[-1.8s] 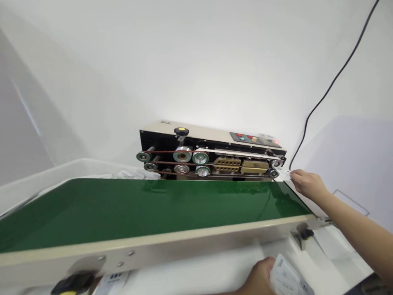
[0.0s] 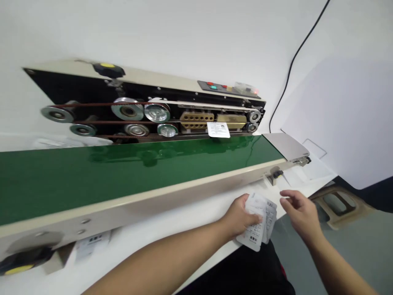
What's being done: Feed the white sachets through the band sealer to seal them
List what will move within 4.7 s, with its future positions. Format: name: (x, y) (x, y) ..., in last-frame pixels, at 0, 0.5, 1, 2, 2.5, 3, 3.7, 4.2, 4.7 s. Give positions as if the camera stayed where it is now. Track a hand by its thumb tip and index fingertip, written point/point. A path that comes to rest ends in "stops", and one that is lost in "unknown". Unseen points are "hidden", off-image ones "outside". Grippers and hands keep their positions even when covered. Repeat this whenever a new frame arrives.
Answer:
stack of white sachets: (258, 223) (258, 221) (257, 224) (260, 217) (259, 211) (258, 210) (256, 208) (257, 209) (260, 212)
white printed sachet: hidden (271, 218) (264, 196) (285, 180) (305, 164) (267, 121) (251, 123) (240, 125) (113, 131)
left hand: (264, 220)/(259, 203) (268, 221)/(260, 204) (264, 220)/(256, 202) (258, 225)/(253, 204) (256, 225)/(253, 204) (256, 219)/(254, 204) (259, 225)/(255, 204) stops
right hand: (281, 199)/(281, 195) (272, 200)/(274, 208) (268, 197)/(271, 200) unknown

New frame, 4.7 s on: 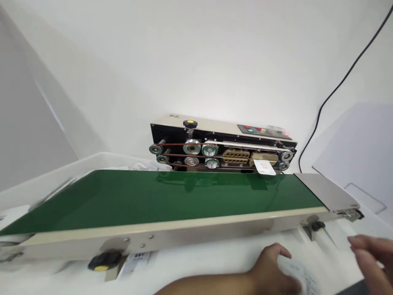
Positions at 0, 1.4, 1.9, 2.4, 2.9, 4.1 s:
stack of white sachets: (298, 276) (288, 287) (289, 289) (291, 289) (291, 293) (285, 262)
white printed sachet: hidden hidden (308, 290) (312, 270) (356, 212) (297, 167)
left hand: outside/(287, 257) (301, 275)/(286, 250) (302, 280)/(289, 253) (300, 277)/(288, 252) (297, 281)/(286, 253) (289, 278)/(284, 256)
right hand: (340, 254)/(347, 244) (303, 288)/(306, 291) (303, 267)/(305, 268) (313, 252)/(318, 260) (372, 211)/(378, 214) (310, 169)/(305, 167)

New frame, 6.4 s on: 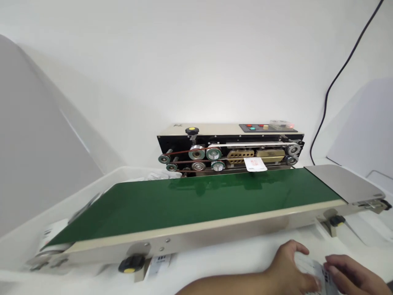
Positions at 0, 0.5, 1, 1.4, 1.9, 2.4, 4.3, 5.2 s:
stack of white sachets: (314, 275) (314, 276) (311, 283) (317, 290) (310, 283) (309, 280) (314, 281) (312, 275)
white printed sachet: hidden hidden hidden hidden (329, 273) (328, 261) hidden (302, 160)
left hand: (321, 294)/(305, 253) (321, 292)/(304, 253) (321, 289)/(304, 251) (322, 288)/(304, 246) (320, 274)/(303, 240) (319, 271)/(300, 236) (318, 280)/(302, 245) (315, 282)/(303, 246)

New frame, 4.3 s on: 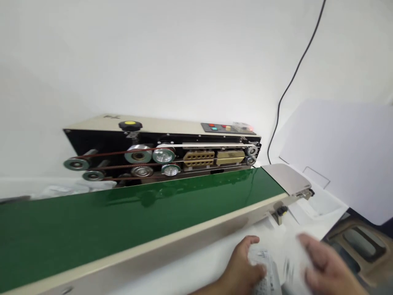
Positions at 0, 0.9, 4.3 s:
stack of white sachets: (265, 274) (265, 268) (257, 262)
white printed sachet: hidden (259, 161) outside
left hand: (268, 272)/(258, 241) (266, 274)/(259, 242) (253, 246)/(251, 239)

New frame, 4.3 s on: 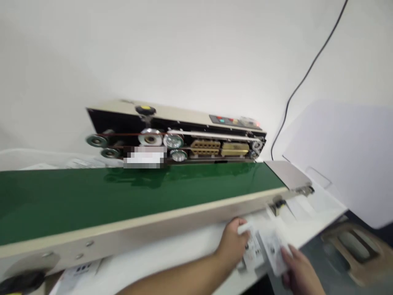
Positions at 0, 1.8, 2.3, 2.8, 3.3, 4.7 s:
white printed sachet: (274, 250) hidden hidden (299, 224) (273, 157) (248, 157)

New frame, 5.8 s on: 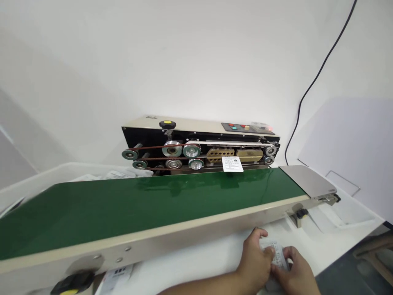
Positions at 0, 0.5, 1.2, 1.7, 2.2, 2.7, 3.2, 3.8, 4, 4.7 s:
stack of white sachets: (275, 258) (273, 272) (277, 258) (275, 264) (277, 262) (275, 263) (274, 255) (277, 255) (277, 254) (279, 267)
white printed sachet: hidden hidden (282, 254) (291, 249) (342, 236) (300, 159) (279, 159) (270, 161) (266, 161) (252, 162)
left hand: (273, 249)/(267, 236) (272, 250)/(265, 236) (274, 245)/(271, 236) (271, 259)/(271, 238) (269, 261)/(270, 238) (267, 261)/(270, 238) (265, 261)/(269, 240) (266, 263)/(271, 241) (265, 263)/(270, 241) (273, 262)/(272, 236)
right hand: (273, 260)/(281, 259) (274, 257)/(278, 270) (278, 250)/(276, 249) (289, 244)/(288, 244) (342, 234)/(346, 201) (304, 160)/(304, 162) (288, 162)/(286, 165) (278, 163)/(277, 164) (274, 165)/(273, 164) (284, 270)/(287, 255)

